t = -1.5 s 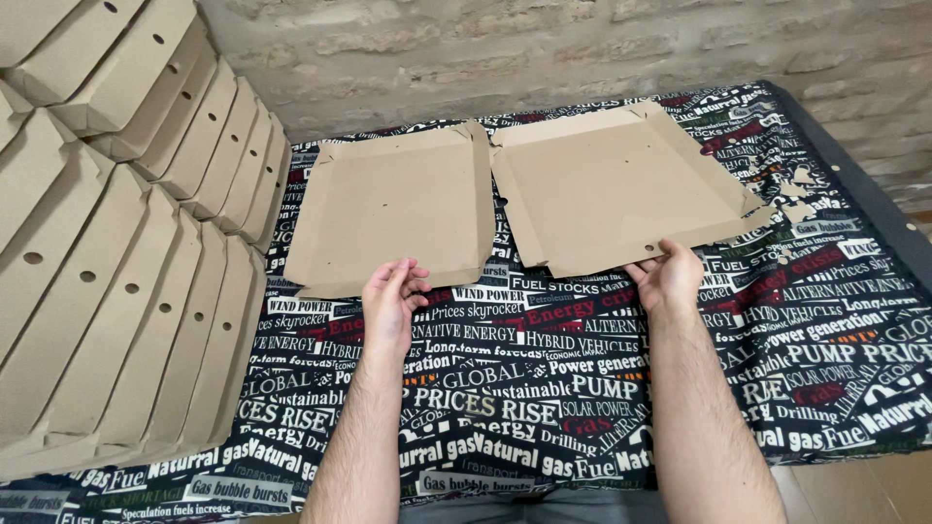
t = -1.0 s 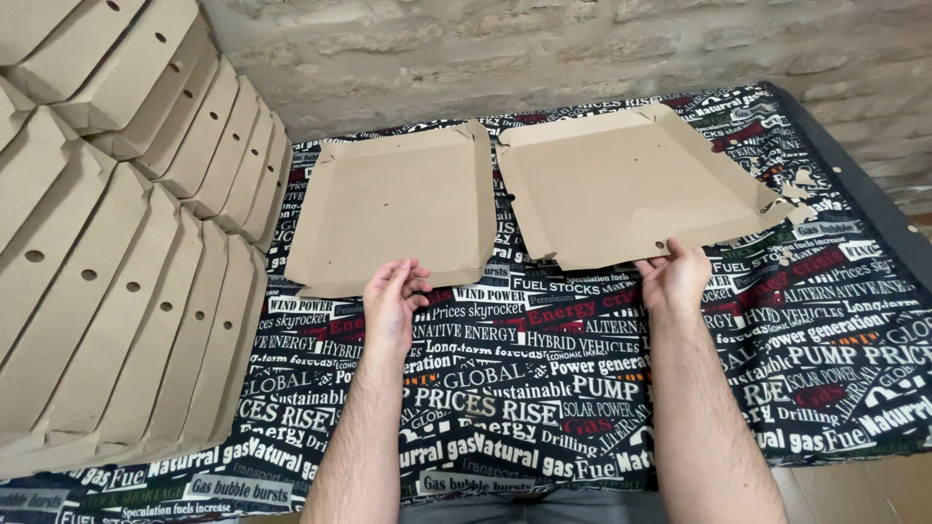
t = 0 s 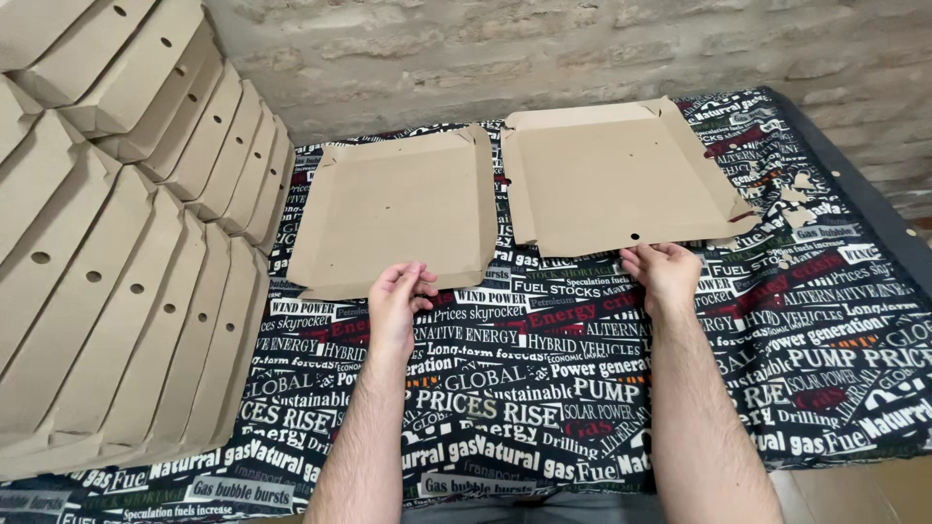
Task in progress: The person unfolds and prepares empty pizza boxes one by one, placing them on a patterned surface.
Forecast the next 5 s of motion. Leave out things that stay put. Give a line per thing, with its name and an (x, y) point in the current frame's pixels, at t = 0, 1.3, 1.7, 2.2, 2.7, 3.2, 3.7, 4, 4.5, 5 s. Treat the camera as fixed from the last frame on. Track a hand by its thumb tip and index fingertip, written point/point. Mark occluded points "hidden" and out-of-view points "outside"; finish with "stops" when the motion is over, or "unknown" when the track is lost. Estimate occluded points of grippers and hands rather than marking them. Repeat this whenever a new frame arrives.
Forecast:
flattened cardboard pizza box lid: (615, 179) (582, 190) stops
cardboard pizza box lid with holes: hidden (3, 105) (3, 105) (3, 105) (3, 105) (3, 105) outside (28, 312) (435, 260) (487, 242)
left hand: (416, 266)/(422, 266) (494, 319)/(479, 287) (495, 315)/(475, 279) (473, 321)/(474, 304) outside outside outside (264, 376)/(245, 381) (538, 381)/(550, 366) (383, 288)/(348, 267)
right hand: (641, 243)/(646, 244) (590, 269)/(610, 241) (588, 268)/(610, 242) (578, 261)/(585, 265) (573, 262)/(579, 266) (569, 259)/(580, 269) (567, 263)/(574, 268) (565, 266)/(572, 273) (571, 263)/(544, 267) (589, 252)/(587, 246)

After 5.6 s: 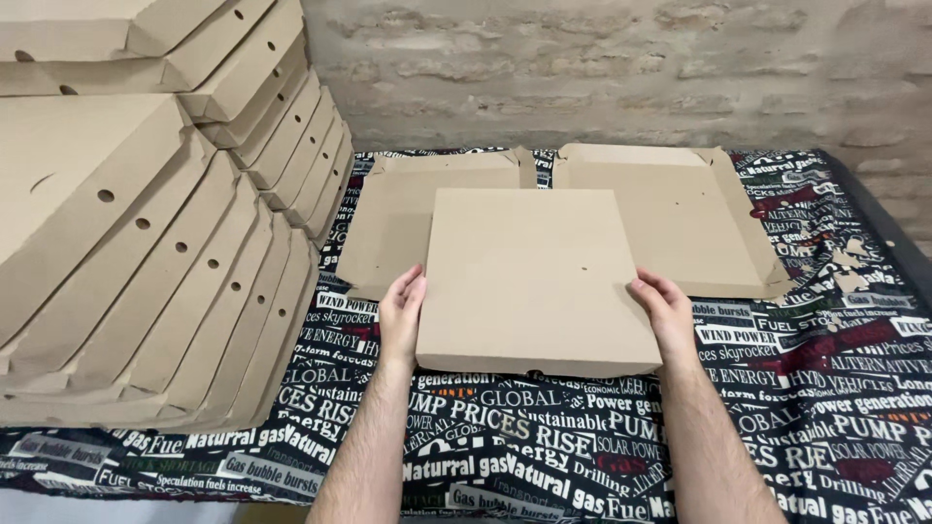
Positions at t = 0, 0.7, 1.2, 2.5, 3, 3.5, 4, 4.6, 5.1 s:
cardboard pizza box lid with holes: (534, 272) (535, 265) (603, 222) (783, 304) stops
cardboard pizza box bottom tray: hidden (533, 375) (440, 313) (521, 290) (514, 273) (565, 231) (564, 226) (559, 215) (516, 229)
left hand: (422, 280)/(418, 268) (417, 284)/(416, 265) (401, 286)/(415, 266) (413, 307)/(408, 285) (344, 283)/(385, 284) (535, 349)/(522, 335) (528, 338)/(520, 330) (465, 301)/(445, 281) (428, 288)/(417, 275)
right hand: (628, 286)/(634, 275) (642, 280)/(656, 265) (728, 282)/(768, 252) (623, 279)/(627, 284) (628, 262)/(620, 273) (610, 274)/(619, 271) (605, 270)/(617, 268) (623, 275)/(625, 269) (618, 275)/(617, 262)

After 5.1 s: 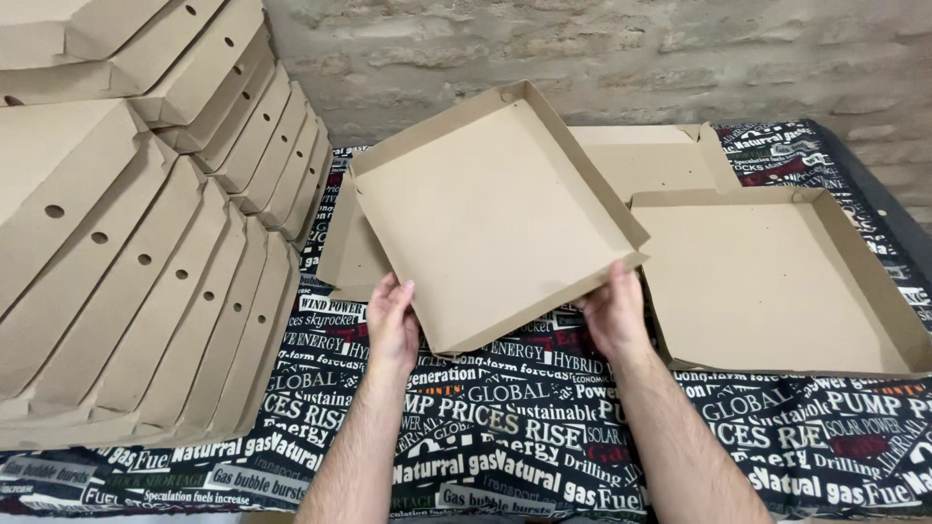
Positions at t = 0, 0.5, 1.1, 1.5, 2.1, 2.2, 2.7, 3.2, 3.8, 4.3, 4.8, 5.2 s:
cardboard pizza box bottom tray: (495, 218) (514, 267) (472, 233) (520, 291) (569, 205) (577, 211) (579, 206) (517, 213) (492, 241) (515, 284) (571, 192) (567, 216)
left hand: (409, 284)/(398, 271) (395, 283)/(395, 278) (406, 283)/(402, 276) (406, 284)/(425, 287) (504, 345)/(482, 304) (509, 340)/(492, 326) (497, 339)/(484, 335) (403, 290)/(388, 279) (425, 289)/(409, 278) (414, 310)/(406, 282) (457, 312)/(437, 292) (509, 338)/(500, 330)
right hand: (601, 260)/(600, 247) (609, 266)/(615, 259) (576, 266)/(551, 270) (659, 254)/(606, 260) (576, 272)/(592, 261) (571, 273)/(587, 263) (591, 266)/(603, 260) (575, 281)/(585, 270) (581, 276)/(585, 256) (617, 259)/(615, 258) (614, 265)/(614, 254) (559, 277)/(575, 262)

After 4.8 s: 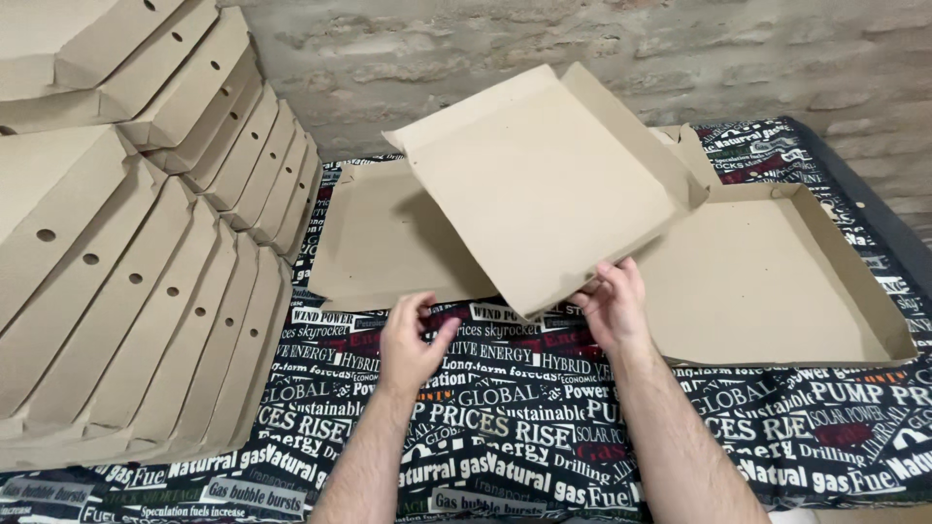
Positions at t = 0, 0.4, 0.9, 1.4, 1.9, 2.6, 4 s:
cardboard pizza box lid with holes: (753, 275) (753, 275) (753, 275) (753, 275) (753, 275) (747, 274) (506, 225)
cardboard pizza box bottom tray: (546, 189) (527, 207) (521, 221) (433, 236) (393, 228) (351, 240) (351, 240)
left hand: (450, 314)/(430, 295) (502, 337)/(492, 330) (473, 325)/(462, 313) (410, 292)/(402, 286) (388, 276)/(403, 290) (433, 303)/(429, 319) (377, 284)/(409, 280)
right hand: (602, 262)/(603, 251) (548, 275)/(564, 261) (579, 267)/(586, 255) (579, 262)/(576, 245) (556, 274)/(550, 272) (626, 292)/(646, 280) (533, 302)/(521, 299)

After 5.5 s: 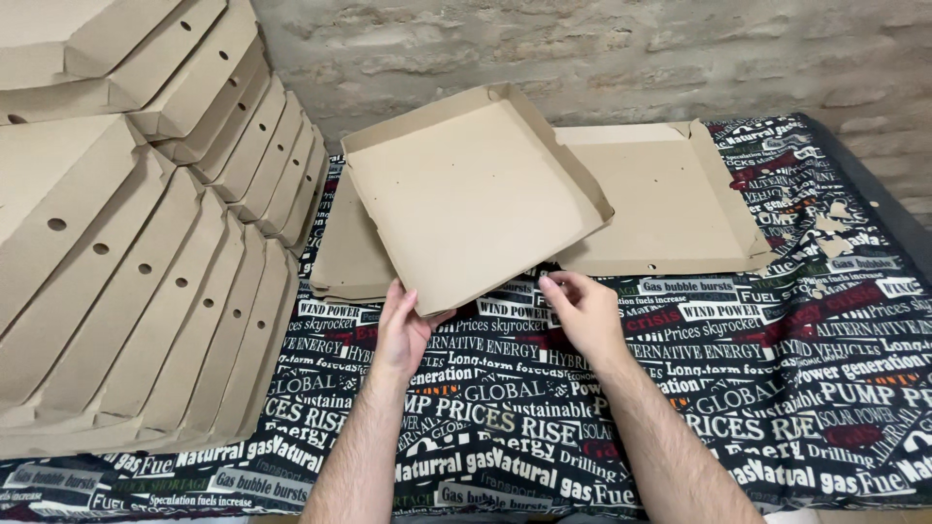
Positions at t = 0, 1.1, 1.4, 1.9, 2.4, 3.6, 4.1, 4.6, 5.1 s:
cardboard pizza box lid with holes: (473, 199) (543, 204) (571, 205) (525, 284) (504, 231) (555, 216) (534, 274) (543, 248) (538, 223)
left hand: (410, 290)/(411, 270) (496, 328)/(491, 326) (481, 324)/(473, 321) (401, 276)/(414, 294) (403, 289)/(411, 287) (509, 351)/(505, 346) (379, 280)/(411, 282) (412, 297)/(418, 288) (449, 303)/(423, 283)
right hand: (543, 283)/(547, 282) (576, 261)/(584, 256) (617, 252)/(623, 252) (667, 242)/(638, 243) (705, 258)/(617, 226) (607, 257)/(617, 250) (653, 236)/(636, 260) (725, 245)/(631, 216) (586, 271)/(598, 253)

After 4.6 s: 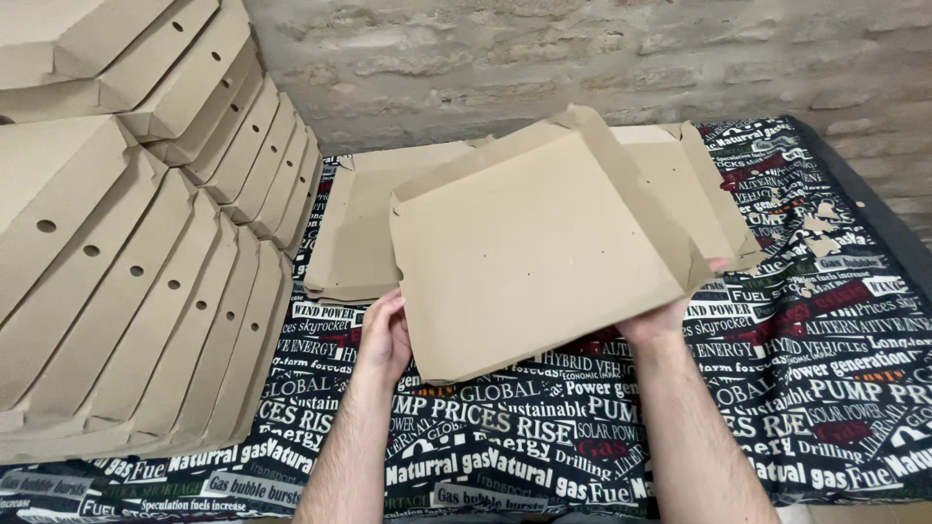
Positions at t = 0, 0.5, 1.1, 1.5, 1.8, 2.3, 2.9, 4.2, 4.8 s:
cardboard pizza box lid with holes: (536, 247) (531, 223) (559, 213) (566, 217) (548, 256) (529, 248) (513, 208) (541, 209) (529, 229)
left hand: (406, 297)/(412, 288) (443, 303)/(416, 283) (499, 342)/(497, 336) (463, 320)/(456, 315) (367, 285)/(399, 289) (402, 295)/(410, 296) (449, 307)/(450, 297) (497, 346)/(488, 342) (396, 288)/(410, 281)
right hand: (714, 243)/(622, 215) (579, 270)/(590, 252) (587, 261)/(600, 249) (631, 253)/(635, 249) (666, 221)/(634, 248) (714, 228)/(630, 219) (584, 268)/(585, 250) (579, 259)/(577, 264) (636, 257)/(623, 251)

